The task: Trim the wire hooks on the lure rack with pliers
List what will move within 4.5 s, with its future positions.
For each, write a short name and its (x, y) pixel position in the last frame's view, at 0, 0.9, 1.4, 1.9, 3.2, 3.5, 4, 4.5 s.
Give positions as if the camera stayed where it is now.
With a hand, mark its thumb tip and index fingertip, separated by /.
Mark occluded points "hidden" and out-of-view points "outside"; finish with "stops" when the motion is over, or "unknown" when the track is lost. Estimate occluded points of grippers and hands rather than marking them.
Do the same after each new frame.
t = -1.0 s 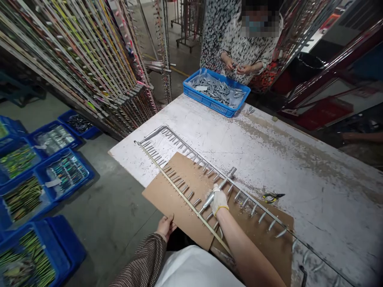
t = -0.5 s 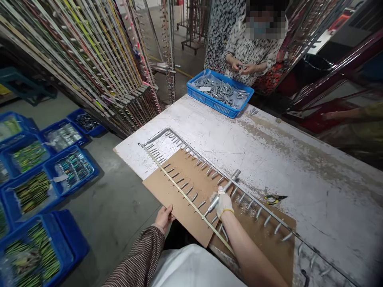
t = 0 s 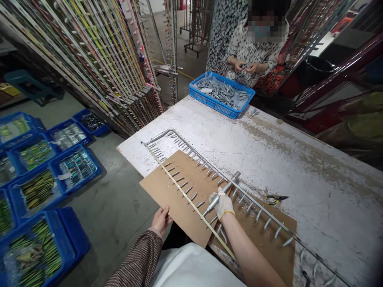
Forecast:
brown cardboard sheet: (180, 195) (174, 203) (173, 203) (173, 200) (181, 195) stops
left hand: (169, 206)/(170, 207) (166, 217)/(168, 217) (170, 219)/(170, 219) (168, 216)/(170, 215) (198, 194)/(196, 194) (198, 197)/(195, 197) stops

